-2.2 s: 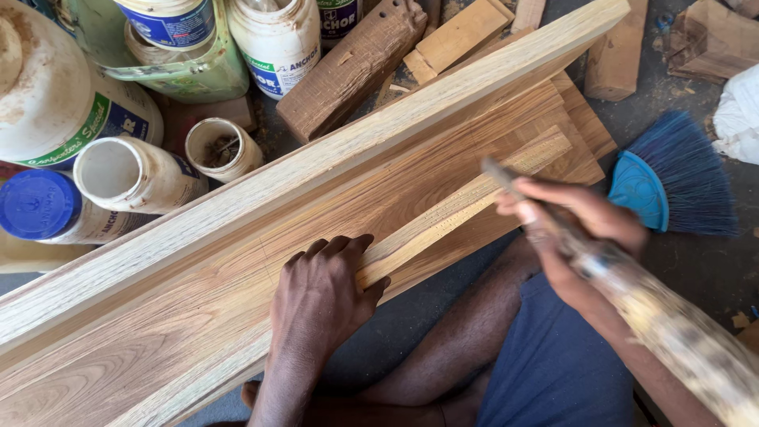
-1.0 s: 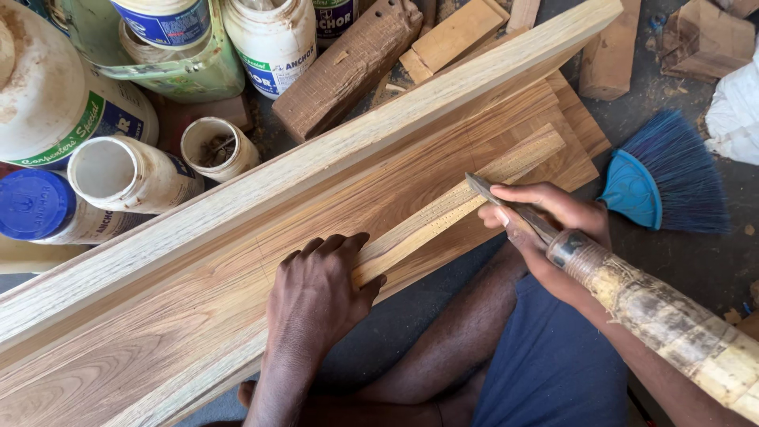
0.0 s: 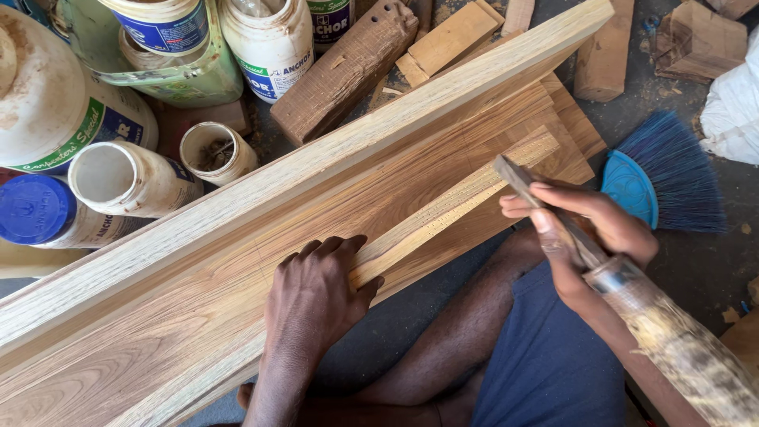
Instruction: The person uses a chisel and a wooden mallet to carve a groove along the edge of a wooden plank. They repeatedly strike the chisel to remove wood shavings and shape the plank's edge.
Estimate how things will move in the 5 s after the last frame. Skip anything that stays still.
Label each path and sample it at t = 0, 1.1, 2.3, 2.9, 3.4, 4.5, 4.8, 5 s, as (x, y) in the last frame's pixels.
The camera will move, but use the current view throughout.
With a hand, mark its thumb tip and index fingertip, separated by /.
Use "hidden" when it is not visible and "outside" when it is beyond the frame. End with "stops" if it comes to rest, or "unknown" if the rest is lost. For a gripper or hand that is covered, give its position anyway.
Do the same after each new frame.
wooden-handled chisel: (629, 297) (632, 284) (608, 319) (610, 313) (646, 266) (647, 280) (637, 274) (638, 280)
long wooden plank with yellowish edge: (371, 263) (371, 262) (349, 271) stops
left hand: (374, 282)/(356, 239) (376, 282)/(358, 237) (353, 311)/(325, 260) (354, 314)/(327, 265) (349, 316)/(342, 247) (349, 316)/(337, 254) stops
right hand: (536, 213)/(539, 187) (545, 209)/(543, 175) (552, 256)/(550, 235) (553, 249)/(563, 233) (554, 187)/(565, 170) (557, 217)/(564, 191) (542, 217)/(548, 187) (538, 210)/(541, 185)

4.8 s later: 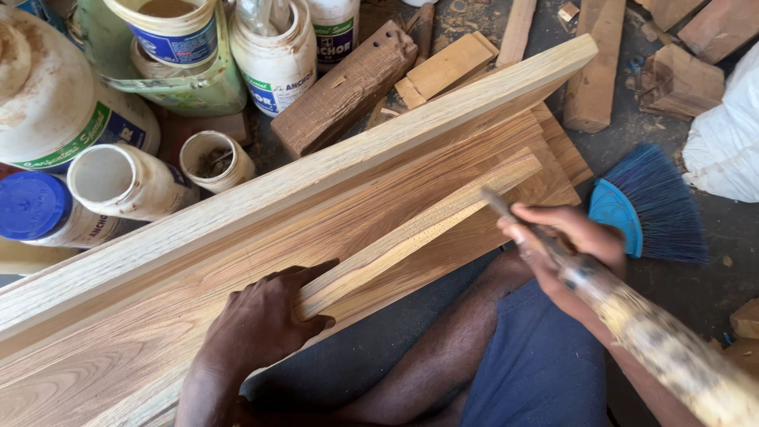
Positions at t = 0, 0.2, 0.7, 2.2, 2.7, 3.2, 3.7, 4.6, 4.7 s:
wooden-handled chisel: (607, 299) (608, 305) (598, 303) (589, 276) (618, 291) (609, 366) (571, 339) (558, 330) (574, 331)
long wooden plank with yellowish edge: (339, 281) (337, 284) (336, 282) (335, 284) (336, 284) (363, 287) (387, 280) stops
left hand: (331, 329)/(320, 272) (331, 332)/(323, 271) (329, 328)/(323, 267) (331, 328)/(327, 264) (333, 330)/(329, 264) (360, 324)/(350, 262) (387, 309)/(373, 239) (384, 304)/(369, 265) (381, 304)/(368, 265)
right hand: (520, 241)/(525, 213) (516, 234)/(519, 210) (496, 246)/(497, 218) (495, 233)/(488, 204) (526, 219)/(530, 196) (559, 311)/(565, 277) (483, 284)/(498, 277) (473, 284)/(478, 265) (484, 266)/(474, 258)

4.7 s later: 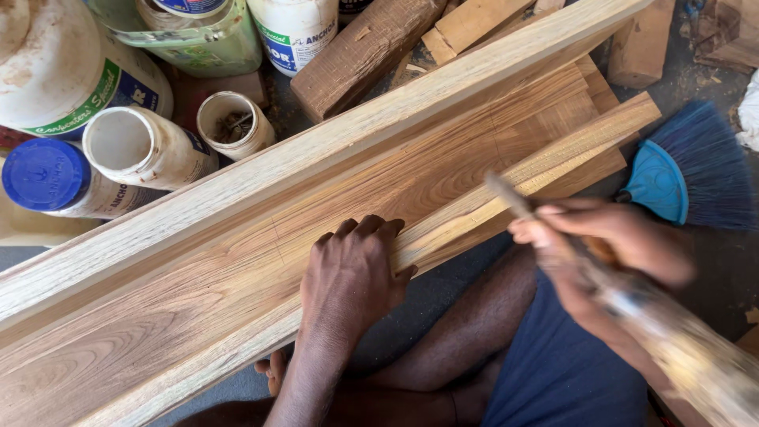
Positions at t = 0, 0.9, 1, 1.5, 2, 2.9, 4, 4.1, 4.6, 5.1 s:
wooden-handled chisel: (629, 301) (609, 290) (611, 285) (615, 294) (628, 313) (627, 308) (612, 297) (621, 295) (622, 312) (626, 296)
right hand: (528, 231)/(513, 222) (509, 242)/(510, 209) (506, 224)/(513, 200) (513, 230)/(524, 200) (558, 215)/(522, 226) (529, 249)/(529, 220) (514, 244)/(511, 211) (534, 239)/(537, 205) (547, 241)/(525, 230) (520, 231)/(524, 199)

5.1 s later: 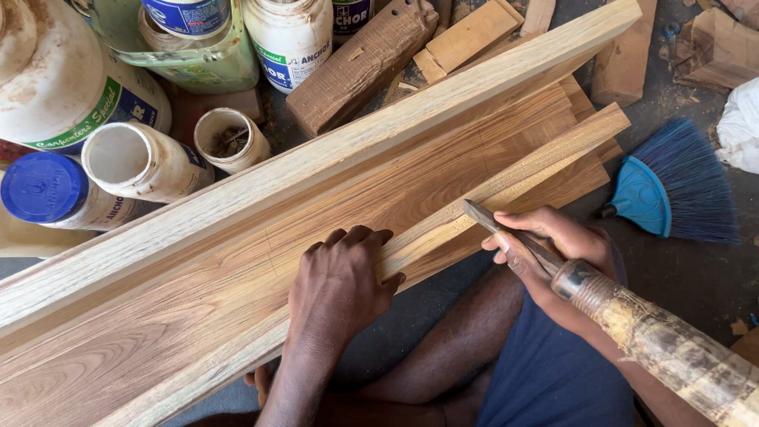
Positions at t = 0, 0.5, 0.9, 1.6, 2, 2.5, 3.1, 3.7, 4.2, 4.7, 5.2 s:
wooden-handled chisel: (602, 302) (598, 301) (599, 297) (604, 303) (606, 307) (606, 326) (615, 314) (605, 308) (622, 302) (611, 293) (609, 290)
right hand: (503, 241)/(506, 211) (498, 236)/(503, 203) (505, 222)/(511, 193) (511, 234)/(510, 203) (517, 241)/(523, 215) (510, 255)/(511, 220) (533, 241)/(543, 211) (509, 247)/(505, 218) (528, 221)/(531, 197) (506, 229)/(504, 201) (509, 225)/(510, 195)

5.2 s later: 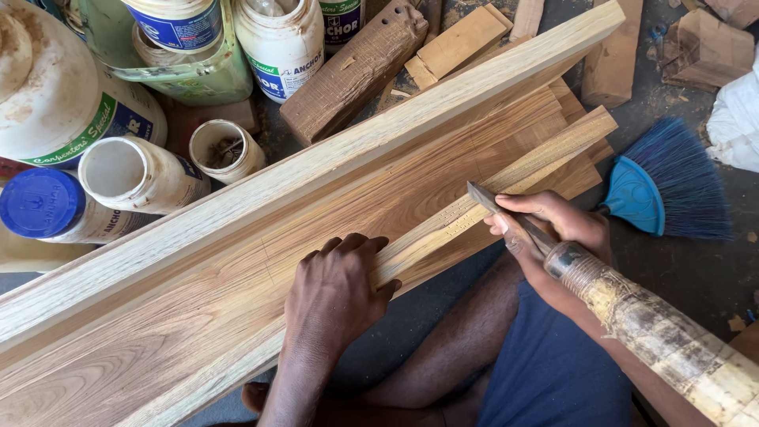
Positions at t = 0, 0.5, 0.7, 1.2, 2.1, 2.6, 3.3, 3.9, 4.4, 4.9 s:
wooden-handled chisel: (602, 288) (614, 309) (606, 293) (616, 305) (609, 305) (614, 298) (603, 291) (616, 303) (614, 301) (626, 303)
right hand: (502, 226)/(502, 197) (536, 230)/(543, 207) (504, 236)/(493, 217) (546, 229)/(523, 223) (518, 247)/(513, 215) (514, 238)/(510, 202) (505, 230)/(500, 198) (511, 234)/(509, 204) (528, 230)/(526, 203) (522, 233)/(525, 207)

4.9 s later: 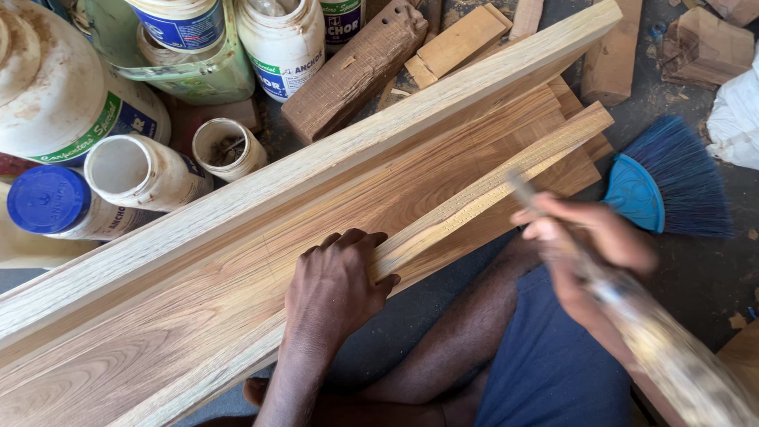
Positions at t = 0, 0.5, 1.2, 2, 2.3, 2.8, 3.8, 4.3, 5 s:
wooden-handled chisel: (624, 301) (606, 290) (609, 289) (602, 290) (610, 285) (606, 310) (606, 318) (630, 333) (614, 310)
long wooden plank with yellowish edge: (387, 255) (386, 259) (389, 257) (389, 256) (388, 253) (375, 257) (355, 267) (379, 309) (399, 291)
left hand: (393, 282)/(375, 240) (394, 284)/(378, 243) (394, 284)/(378, 241) (394, 280)/(376, 242) (393, 280)/(376, 240) (402, 265)/(362, 212) (381, 285)/(343, 251) (427, 302)/(409, 249) (421, 306)/(399, 275)
right hand: (521, 231)/(524, 205) (511, 236)/(509, 209) (537, 240)/(523, 200) (507, 230)/(508, 200) (513, 224)/(513, 196) (579, 251)/(571, 235) (559, 271)/(578, 250) (582, 295)/(597, 291) (556, 285)/(559, 275)

